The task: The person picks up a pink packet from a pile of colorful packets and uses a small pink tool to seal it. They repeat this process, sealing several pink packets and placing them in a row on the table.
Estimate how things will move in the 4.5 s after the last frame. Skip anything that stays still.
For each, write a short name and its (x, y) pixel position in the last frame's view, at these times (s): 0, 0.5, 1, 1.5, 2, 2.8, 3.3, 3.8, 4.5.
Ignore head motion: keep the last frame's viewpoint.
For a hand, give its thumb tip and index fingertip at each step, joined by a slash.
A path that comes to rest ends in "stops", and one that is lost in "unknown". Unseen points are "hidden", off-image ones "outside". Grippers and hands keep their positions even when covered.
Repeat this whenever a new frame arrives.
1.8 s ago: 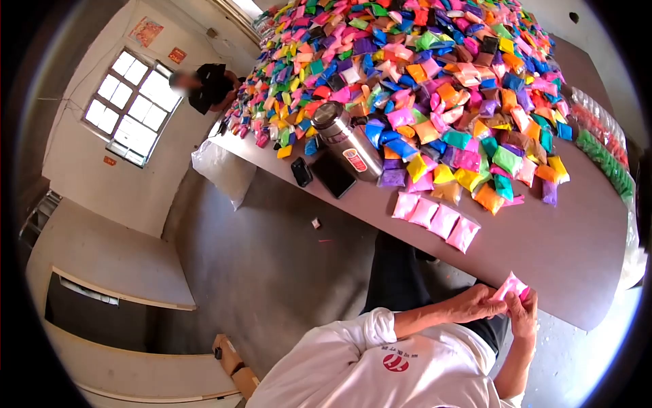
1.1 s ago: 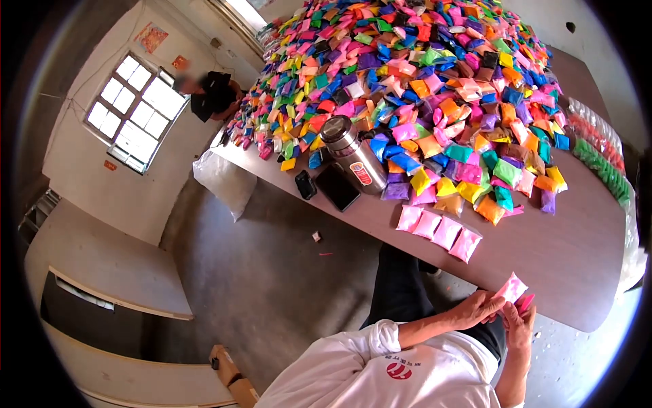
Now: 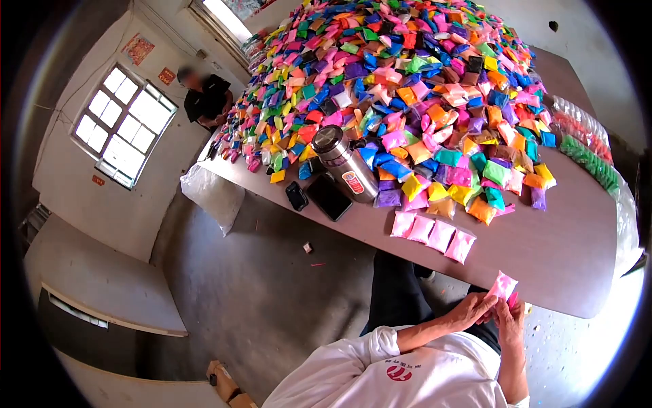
light pink packet: (501, 288) (504, 292) (500, 291) (494, 287) (496, 296) (499, 301) (498, 304) stops
left hand: (495, 298)/(494, 311) (497, 301)/(492, 316) (492, 299)/(484, 315) (488, 294)/(481, 310) (490, 303)/(484, 318) (493, 309)/(485, 321) (492, 312)/(484, 324) stops

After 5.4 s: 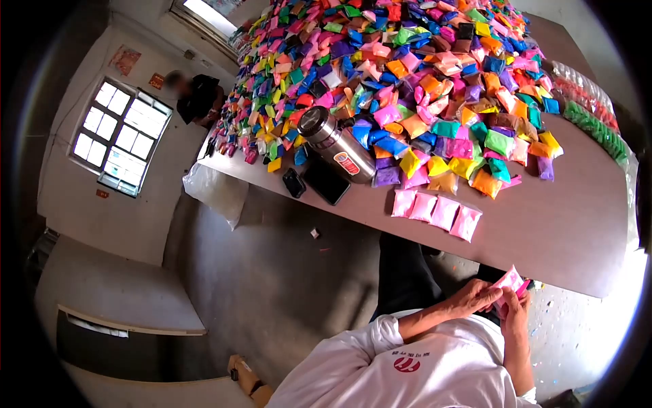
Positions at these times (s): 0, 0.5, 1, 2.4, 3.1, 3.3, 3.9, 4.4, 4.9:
light pink packet: (507, 285) (503, 282) (504, 283) (508, 284) (497, 300) (499, 292) (501, 284) (502, 269) (501, 280)
small hot-pink plastic tool: (523, 289) (520, 286) (523, 284) (533, 281) (524, 285) (532, 272) (521, 280) (522, 274) (522, 285)
left hand: (499, 290)/(492, 305) (495, 285)/(488, 303) (495, 288)/(483, 306) (495, 297)/(480, 312) (492, 292)/(485, 312) (492, 290)/(486, 305) (493, 290)/(485, 304) (488, 284)/(480, 304) (497, 287)/(492, 301)
right hand: (507, 288)/(502, 293) (504, 284)/(501, 290) (514, 278)/(508, 286) (519, 284)/(518, 279) (517, 297)/(506, 292) (523, 277)/(513, 268) (504, 283)/(500, 282) (501, 279)/(500, 283) (509, 285)/(499, 289)

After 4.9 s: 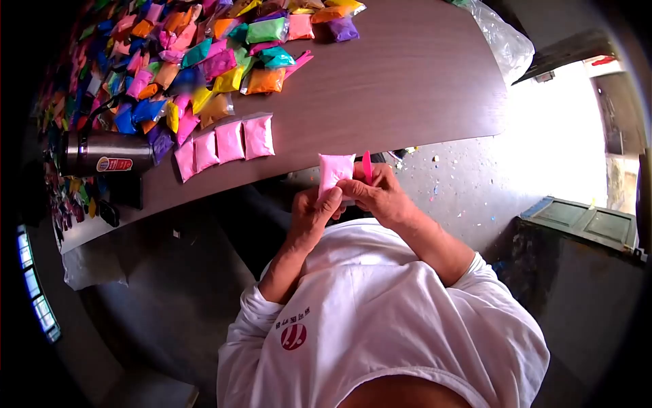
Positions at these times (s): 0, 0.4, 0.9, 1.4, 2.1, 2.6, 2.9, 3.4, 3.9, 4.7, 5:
light pink packet: (334, 176) (344, 173) (342, 177) (349, 183) (354, 181) (356, 183) (349, 183) (344, 180) (348, 177) (356, 188) (368, 178)
small hot-pink plastic tool: (367, 168) (377, 165) (371, 167) (375, 165) (386, 168) (385, 177) (381, 174) (375, 169) (383, 170) (392, 195) (401, 185)
left hand: (335, 187)/(344, 203) (346, 186)/(353, 199) (341, 191)/(349, 201) (347, 197)/(352, 214) (356, 201)/(355, 219) (357, 199)/(358, 218) (349, 200)/(352, 222) (347, 192)/(348, 214) (339, 192)/(345, 213) (344, 193)/(345, 220) (369, 188)/(366, 209)
right hand: (346, 179)/(339, 189) (355, 170)/(347, 182) (353, 165)/(343, 181) (352, 166)/(343, 176) (357, 170)/(359, 165) (365, 172)/(359, 172) (356, 170)/(355, 174) (354, 167)/(352, 172) (360, 166)/(366, 168) (378, 183)/(372, 195) (382, 176)/(382, 192)

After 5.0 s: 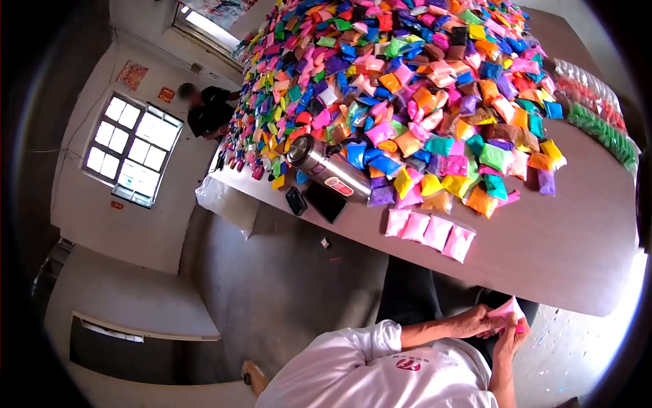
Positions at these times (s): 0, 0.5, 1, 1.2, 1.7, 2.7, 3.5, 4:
light pink packet: (505, 312) (524, 305) (527, 312) (509, 316) (478, 314) (490, 327) (488, 313) (496, 316)
small hot-pink plastic tool: (521, 328) (534, 318) (540, 324) (529, 327) (500, 318) (519, 330) (507, 320) (520, 319)
left hand: (502, 320)/(490, 333) (527, 315)/(510, 325) (523, 320)/(510, 334) (500, 320)/(483, 337) (470, 325)/(464, 337) (484, 340)/(472, 348) (476, 325)/(470, 338) (486, 328)/(475, 342)
right hand: (514, 315)/(507, 326) (533, 306)/(521, 308) (534, 314)/(530, 312) (520, 315)/(527, 309) (485, 305)/(489, 302) (503, 323)/(507, 318) (491, 316)/(496, 310) (508, 312)/(510, 307)

